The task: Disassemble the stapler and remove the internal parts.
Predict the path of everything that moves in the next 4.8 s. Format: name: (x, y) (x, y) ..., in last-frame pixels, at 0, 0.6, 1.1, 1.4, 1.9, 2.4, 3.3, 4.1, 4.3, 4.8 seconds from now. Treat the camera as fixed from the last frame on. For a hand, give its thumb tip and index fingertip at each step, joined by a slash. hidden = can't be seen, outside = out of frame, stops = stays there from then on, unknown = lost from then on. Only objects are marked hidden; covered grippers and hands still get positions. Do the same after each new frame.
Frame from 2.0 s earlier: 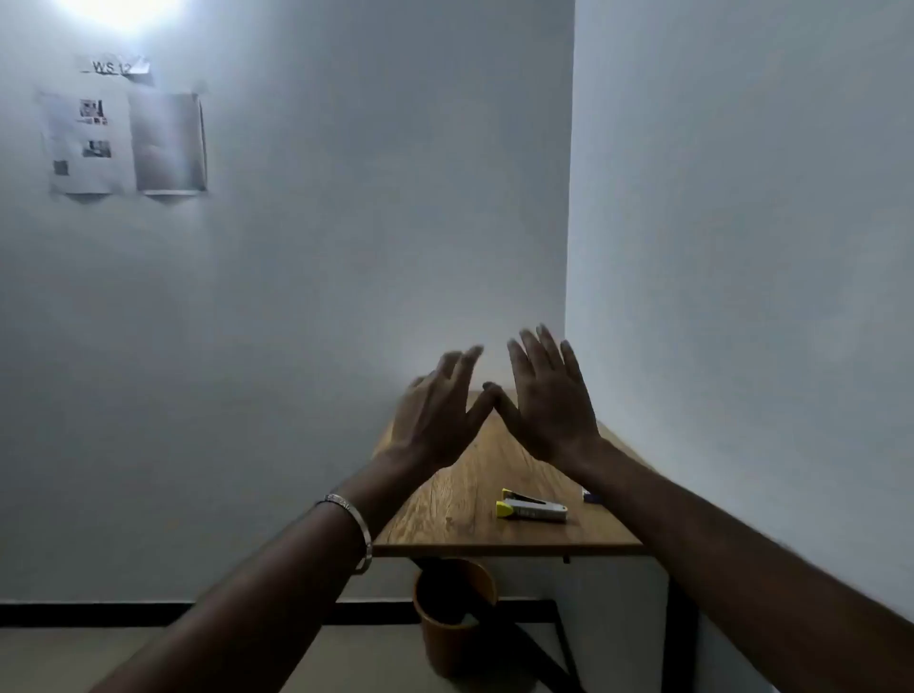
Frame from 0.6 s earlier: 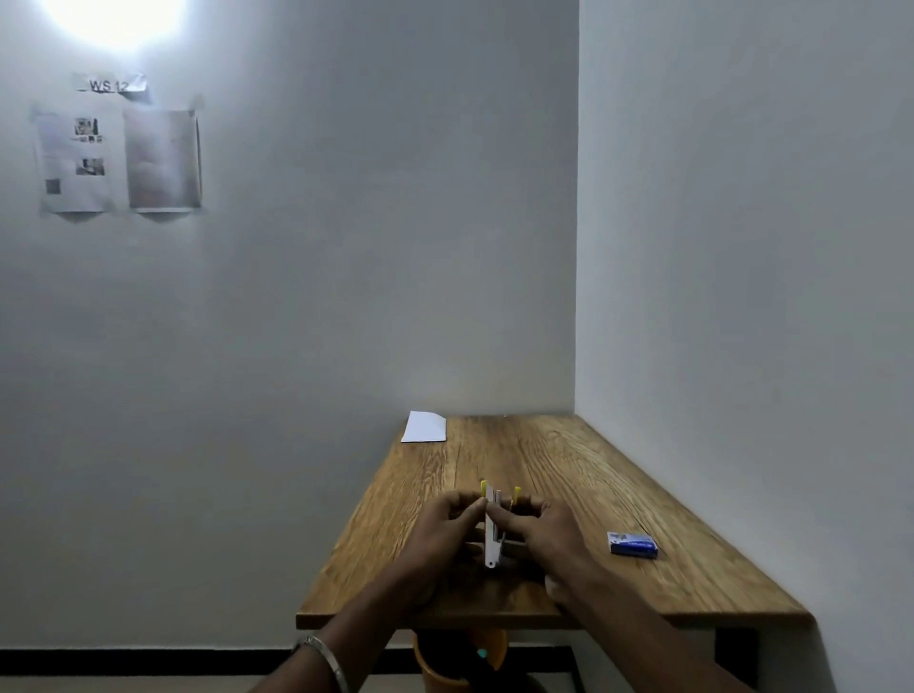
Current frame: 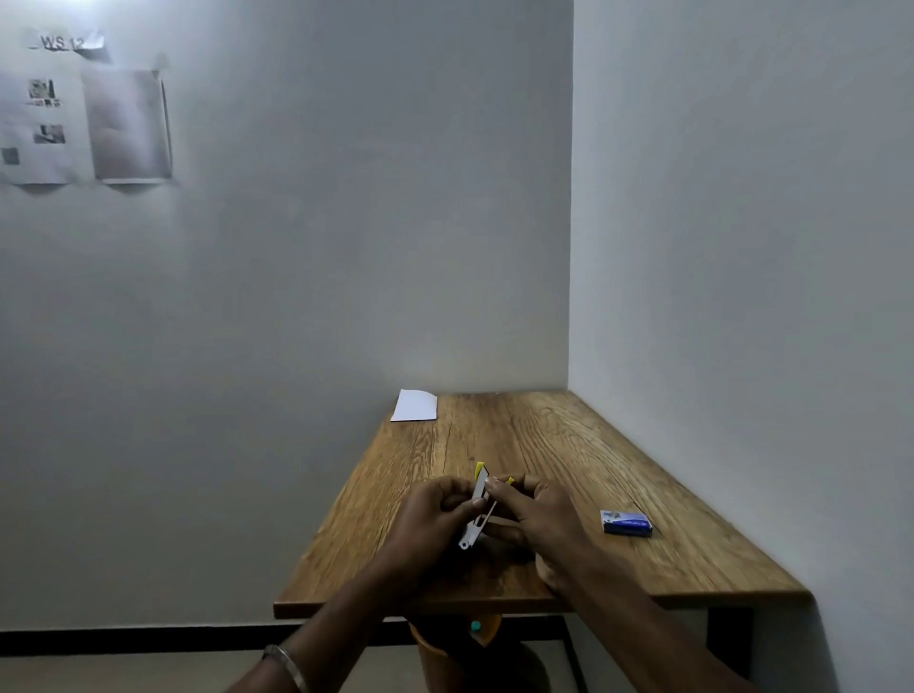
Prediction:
yellow and silver stapler: (480, 509) (465, 515) (462, 516) (470, 524) (496, 519) (503, 520) (485, 518) stops
left hand: (484, 499)/(491, 499) (449, 492)/(433, 467) (444, 516)/(434, 506) (444, 537)/(434, 527) (481, 518)/(508, 507) (494, 512)/(507, 506) (467, 498)/(476, 497) (464, 522)/(471, 494) stops
right hand: (483, 484)/(483, 492) (506, 493)/(506, 485) (514, 515)/(514, 506) (523, 513)/(521, 503) (510, 514)/(509, 508) (515, 514)/(508, 510) (517, 513)/(515, 508) (519, 511)/(511, 502) (518, 513)/(510, 504) (499, 520)/(488, 507)

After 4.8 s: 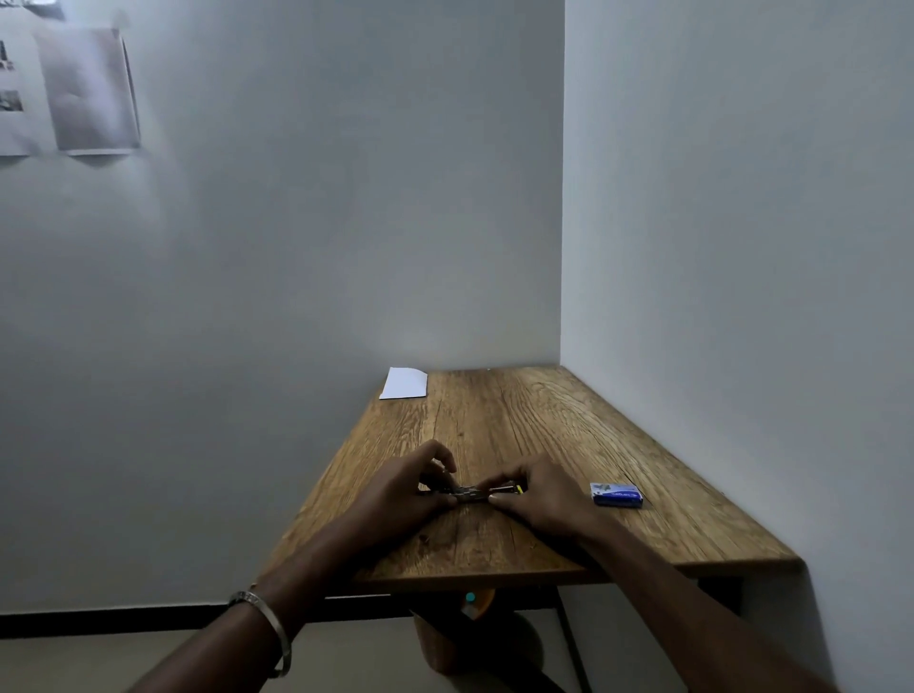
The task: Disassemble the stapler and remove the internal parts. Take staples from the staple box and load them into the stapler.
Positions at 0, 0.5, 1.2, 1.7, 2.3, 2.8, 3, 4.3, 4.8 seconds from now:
yellow and silver stapler: (466, 494) (464, 494) (500, 440) (487, 457) (468, 485) (467, 485) (466, 487) (435, 493) (435, 493)
blue staple box: (615, 494) (615, 494) (615, 494) (615, 494) (615, 494) (615, 494) (615, 494) (520, 507) (512, 511)
short strip of staples: hidden hidden hidden (510, 494) hidden hidden hidden (620, 476) (620, 476)
left hand: (450, 500)/(452, 471) (457, 500)/(456, 469) (474, 454)/(483, 449) (469, 473)/(471, 461) (463, 492)/(452, 475) (462, 493)/(455, 475) (462, 495)/(458, 473) (485, 512)/(494, 476) (501, 520)/(504, 493)
right hand: (487, 494)/(475, 482) (491, 479)/(484, 464) (526, 455)/(486, 462) (528, 444)/(480, 455) (558, 451)/(550, 459) (610, 467)/(598, 470) (603, 470)/(593, 462) (519, 512)/(501, 454) (520, 520)/(502, 465)

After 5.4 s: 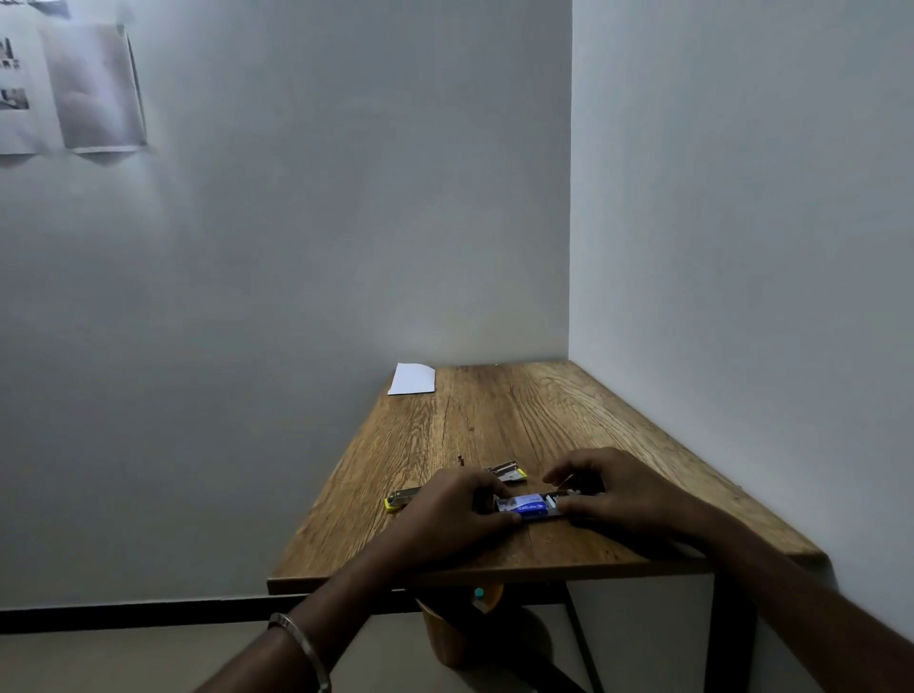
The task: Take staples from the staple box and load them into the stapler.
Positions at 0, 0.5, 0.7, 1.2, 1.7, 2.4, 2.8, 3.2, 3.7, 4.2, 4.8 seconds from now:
yellow and silver stapler: (460, 484) (460, 484) (460, 484) (460, 484) (460, 484) (460, 484) (460, 484) (449, 482) (443, 484) stops
strip of staples: hidden hidden hidden (567, 475) (551, 474) (551, 436) (530, 435) (507, 448) hidden hidden hidden
left hand: (518, 515)/(516, 493) (517, 514)/(515, 491) (517, 515)/(514, 491) (516, 513)/(514, 489) (520, 513)/(517, 478) (489, 460)/(485, 458) (443, 438)/(432, 438) (459, 476)/(452, 471) stops
right hand: (555, 502)/(543, 481) (557, 497)/(540, 491) (557, 497)/(541, 491) (548, 485)/(546, 486) (549, 461)/(554, 468) (550, 427)/(537, 434) (524, 428)/(519, 431) (495, 458)/(484, 448) (492, 475)/(481, 465) (491, 472)/(479, 468) (488, 464)/(481, 459)

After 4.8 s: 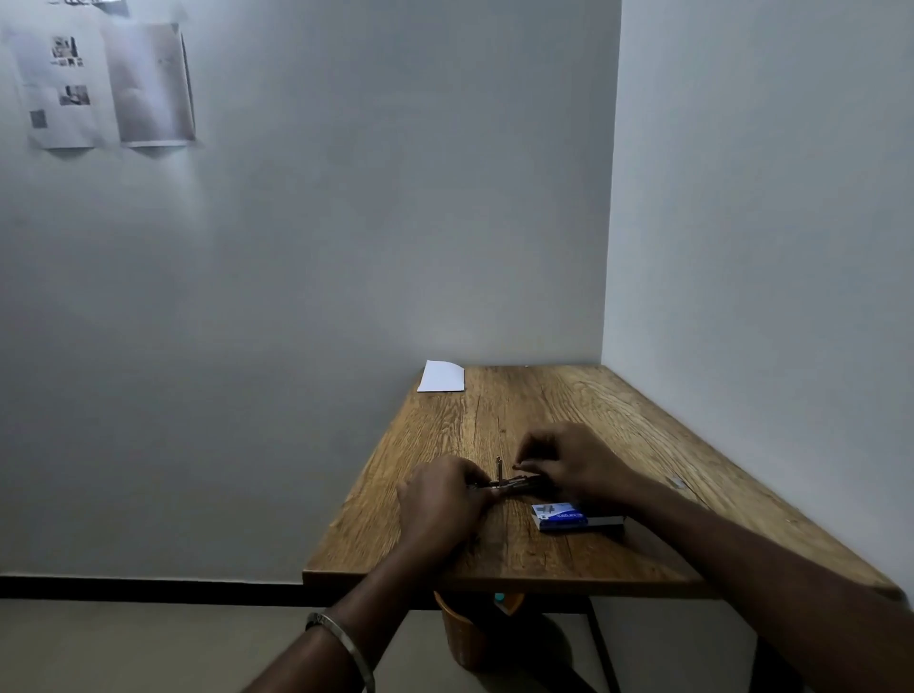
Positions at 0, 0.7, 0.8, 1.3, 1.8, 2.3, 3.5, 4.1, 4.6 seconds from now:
yellow and silver stapler: (503, 486) (502, 485) (501, 485) (501, 484) (504, 482) (506, 483) (518, 456) (547, 434) (555, 430)
left hand: (497, 480)/(489, 474) (496, 480)/(490, 473) (499, 480)/(489, 474) (500, 478)/(488, 471) (501, 478)/(491, 471) (500, 475)/(491, 469) (496, 448)/(486, 408) (541, 440)/(540, 408) (555, 451)/(542, 419)
right hand: (525, 467)/(518, 462) (524, 482)/(516, 475) (525, 485)/(519, 478) (556, 478)/(544, 472) (518, 462)/(502, 453) (535, 482)/(528, 479) (561, 461)/(552, 456) (561, 448)/(552, 443) (573, 419)/(564, 420)

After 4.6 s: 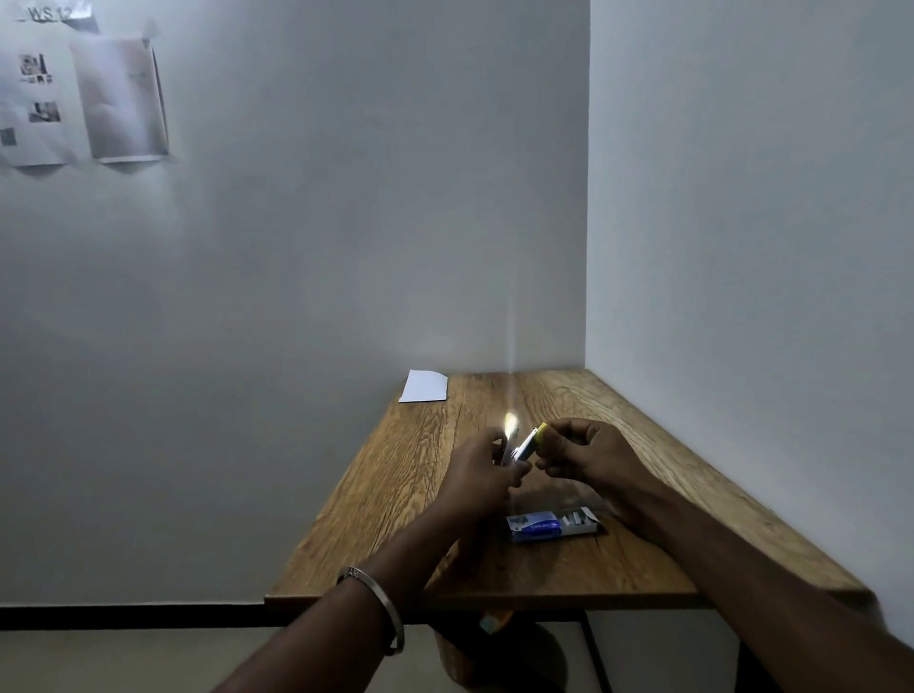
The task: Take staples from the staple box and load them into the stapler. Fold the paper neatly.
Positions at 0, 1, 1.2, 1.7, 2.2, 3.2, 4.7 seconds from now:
yellow and silver stapler: (520, 444) (543, 440) (559, 435) (580, 435) (565, 466) (578, 465) (578, 465)
left hand: (526, 464)/(514, 431) (548, 463)/(539, 438) (543, 445)/(534, 432) (499, 452)/(507, 468) (503, 461)/(508, 472) (444, 429)/(436, 414) (417, 421)/(417, 427)
right hand: (543, 431)/(535, 432) (556, 411)/(528, 432) (579, 395)/(542, 419) (556, 423)/(564, 434) (554, 478)/(546, 454) (471, 430)/(470, 395) (448, 417)/(457, 431)

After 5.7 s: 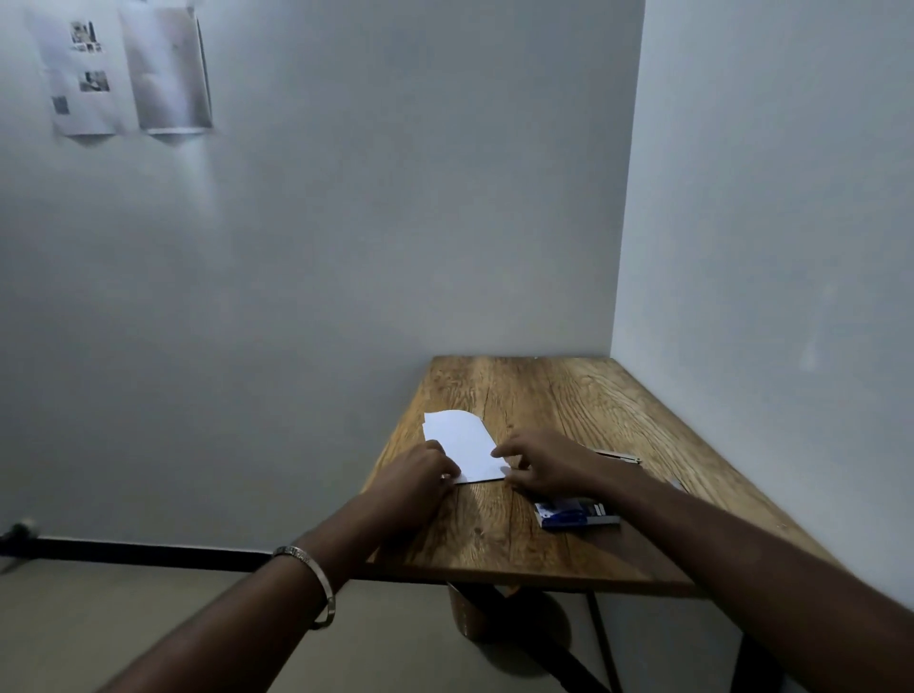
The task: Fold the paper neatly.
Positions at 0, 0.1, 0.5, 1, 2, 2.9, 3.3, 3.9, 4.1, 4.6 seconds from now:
white paper: (463, 446) (460, 444) (465, 443) (464, 439) (454, 440) (453, 438) (456, 439) (459, 427) (468, 422) (463, 410)
left hand: (452, 471)/(463, 461) (451, 473)/(459, 462) (452, 472)/(456, 464) (444, 448)/(442, 449) (444, 454)/(442, 445) (444, 458)/(452, 448) (438, 461)/(448, 457) (437, 463)/(446, 462) (431, 464)/(440, 457) (448, 451)/(433, 444)
right hand: (504, 469)/(493, 452) (507, 474)/(499, 464) (511, 473)/(502, 465) (498, 452)/(511, 466) (487, 459)/(480, 438) (496, 456)/(514, 471) (484, 453)/(494, 451) (488, 469)/(494, 450) (490, 462)/(499, 441) (490, 450)/(499, 435)

